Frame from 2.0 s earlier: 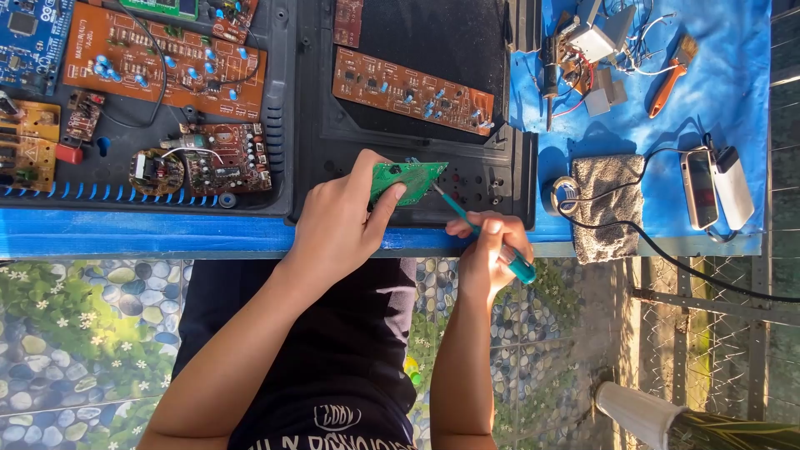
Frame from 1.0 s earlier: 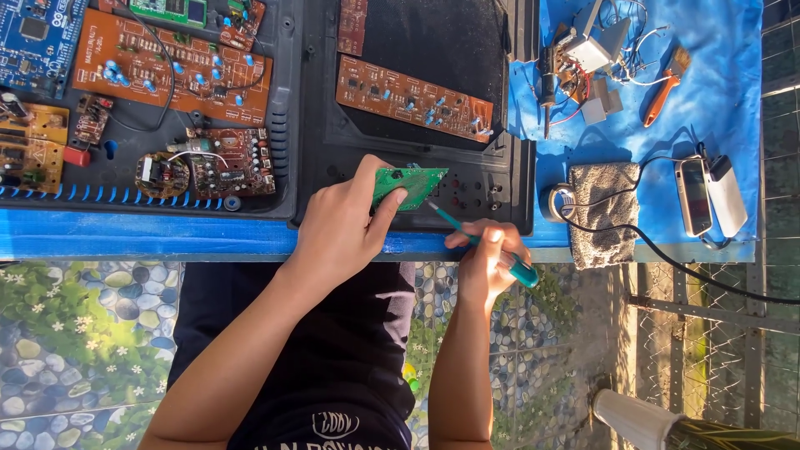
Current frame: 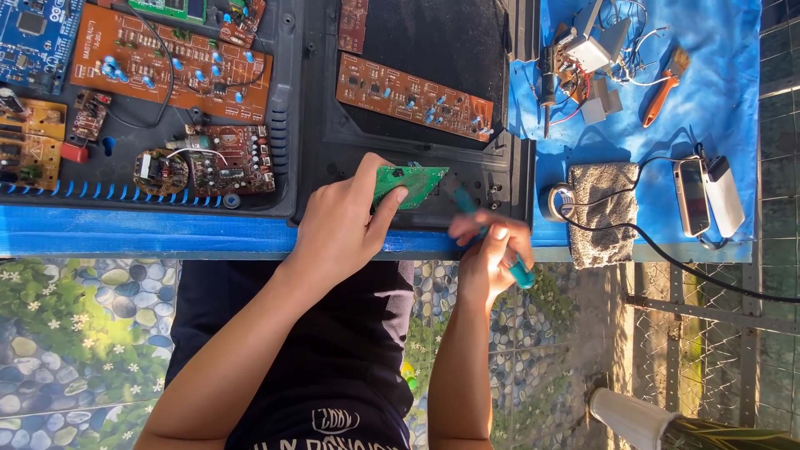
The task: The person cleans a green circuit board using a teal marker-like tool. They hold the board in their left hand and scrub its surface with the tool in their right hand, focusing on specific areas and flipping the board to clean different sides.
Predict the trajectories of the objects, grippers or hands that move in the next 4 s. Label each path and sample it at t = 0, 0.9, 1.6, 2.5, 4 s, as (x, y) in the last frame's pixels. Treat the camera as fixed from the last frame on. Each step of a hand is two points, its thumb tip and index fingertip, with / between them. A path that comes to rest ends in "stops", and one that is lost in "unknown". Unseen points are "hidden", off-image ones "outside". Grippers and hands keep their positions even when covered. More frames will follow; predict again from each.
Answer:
left hand: (400, 194)/(390, 180) (399, 193)/(391, 179) (398, 193)/(389, 180) (399, 192)/(390, 178) (399, 191)/(410, 179)
right hand: (509, 229)/(482, 220) (512, 232)/(472, 230) (514, 230)/(481, 220) (520, 231)/(483, 222) (474, 182)/(474, 178)

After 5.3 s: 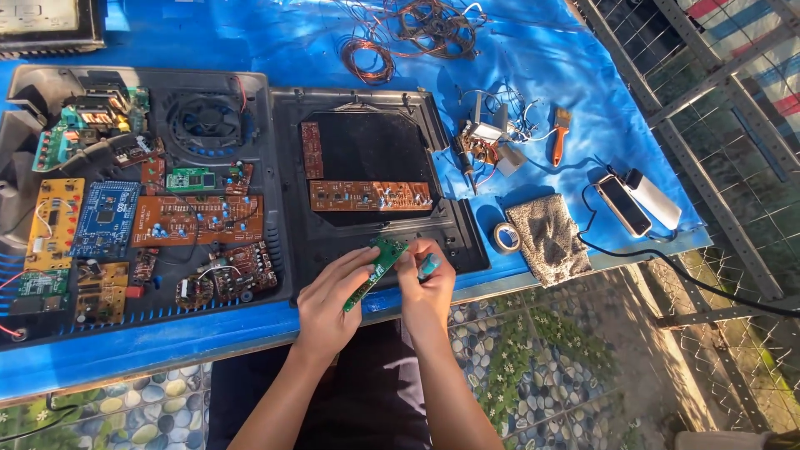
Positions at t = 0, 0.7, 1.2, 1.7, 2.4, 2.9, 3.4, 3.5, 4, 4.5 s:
teal marker-like tool: (426, 266) (438, 269) (429, 279) (439, 282) (430, 292) (432, 278) (428, 273) (427, 275) (445, 271) (445, 264)
right hand: (408, 252)/(402, 259) (404, 251)/(399, 257) (407, 257)/(398, 263) (418, 259)/(412, 265) (408, 256)/(403, 263) (411, 252)/(410, 256) (415, 252)/(408, 260) (412, 257)/(408, 264) (422, 256)/(413, 267) (421, 260)/(414, 270)

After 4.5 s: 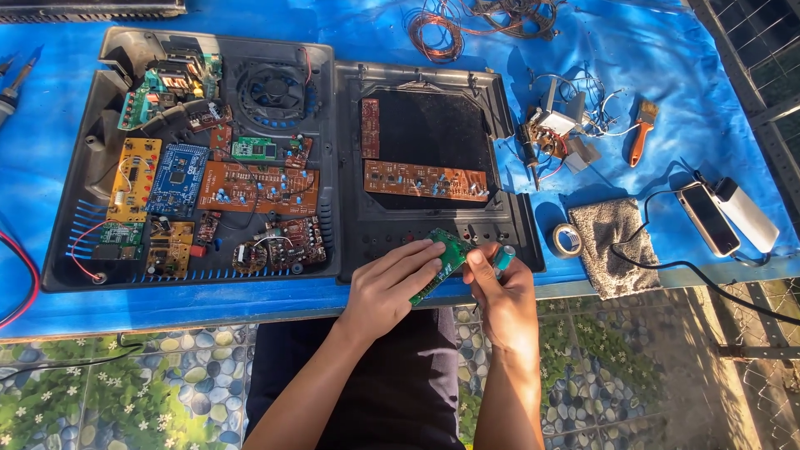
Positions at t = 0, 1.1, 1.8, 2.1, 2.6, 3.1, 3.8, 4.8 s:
teal marker-like tool: (500, 260) (487, 260) (489, 265) (487, 263) (489, 262) (490, 270) (496, 270) (495, 290)
left hand: (419, 267)/(446, 264) (415, 265)/(446, 265) (409, 261)/(442, 261) (411, 262)/(440, 258) (420, 259)/(437, 256) (427, 259)/(433, 254) (431, 265)/(448, 270) (435, 269)/(451, 277)
right hand: (475, 253)/(465, 263) (475, 258)/(468, 258) (470, 251)/(459, 254) (466, 248)/(464, 238) (466, 253)/(459, 244) (464, 248)/(461, 247) (469, 257)/(465, 265) (474, 279)/(471, 276)

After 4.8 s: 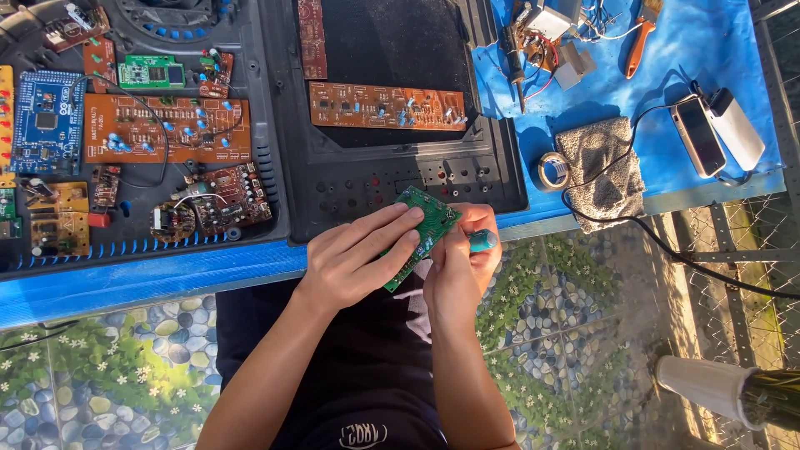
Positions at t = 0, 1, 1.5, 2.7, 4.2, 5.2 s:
green circuit board: (416, 234) (413, 225) (415, 227) (408, 297) (425, 297) (425, 293)
teal marker-like tool: (476, 243) (460, 242) (481, 246) (482, 316) (471, 358) (467, 360)
left hand: (405, 230)/(425, 237) (407, 226)/(417, 230) (399, 225)/(424, 230) (403, 329)/(409, 314) (411, 337)/(412, 319) (413, 343)/(422, 314)
right hand: (451, 230)/(448, 228) (433, 227)/(435, 229) (455, 215)/(447, 218) (448, 289)/(463, 277) (433, 332)/(450, 313) (418, 347)/(443, 312)

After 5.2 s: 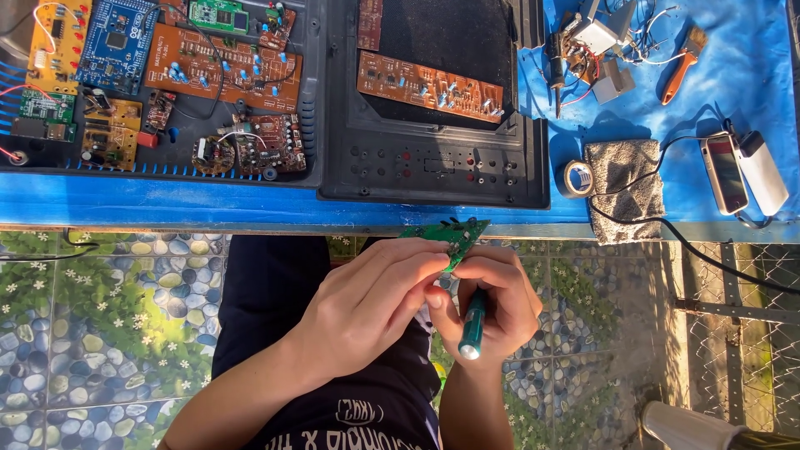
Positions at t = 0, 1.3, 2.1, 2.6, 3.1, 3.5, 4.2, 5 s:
green circuit board: (446, 244) (441, 237) (447, 228) (455, 234) (448, 232) (445, 230) (441, 232) (418, 260)
teal marker-like tool: (475, 315) (476, 315) (467, 322) (488, 318) (479, 317) (466, 312) (479, 308) (484, 333)
left hand: (429, 284)/(442, 259) (433, 279)/(442, 258) (439, 262)/(447, 246) (438, 270)/(442, 256) (439, 273)/(447, 257) (432, 269)/(447, 255) (435, 257)/(446, 253) (436, 294)/(436, 292)
right hand: (431, 294)/(458, 270) (433, 273)/(454, 276) (441, 271)/(448, 274) (463, 271)/(463, 263) (456, 271)/(457, 269) (445, 271)/(458, 266) (445, 254)/(452, 261) (465, 283)/(467, 285)

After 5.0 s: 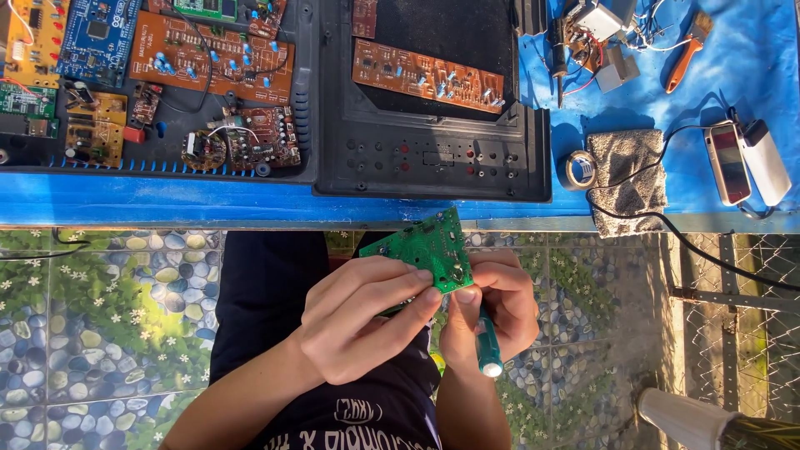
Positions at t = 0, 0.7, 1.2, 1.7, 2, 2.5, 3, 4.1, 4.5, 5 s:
green circuit board: (416, 260) (418, 264) (417, 263) (420, 256) (439, 225) (443, 151) (433, 132) (474, 136) (458, 136) (413, 149)
teal marker-like tool: (485, 335) (483, 333) (476, 324) (475, 318) (484, 282) (505, 184) (519, 191) (560, 206) (561, 208) (549, 200)
left hand: (436, 296)/(436, 295) (437, 297)/(435, 301) (436, 291)/(437, 291) (438, 287)/(433, 282) (444, 245)/(446, 237) (444, 144)/(450, 142) (448, 137)/(432, 59) (502, 137)/(499, 137) (425, 146)/(427, 141) (395, 153)/(399, 139)
right hand: (465, 284)/(467, 284) (469, 283)/(466, 283) (463, 277)/(468, 276) (463, 274)/(470, 271) (478, 234)/(478, 244) (489, 147)/(488, 146) (486, 155)/(496, 155) (623, 205)/(554, 225) (614, 213)/(563, 229) (629, 219)/(561, 220)

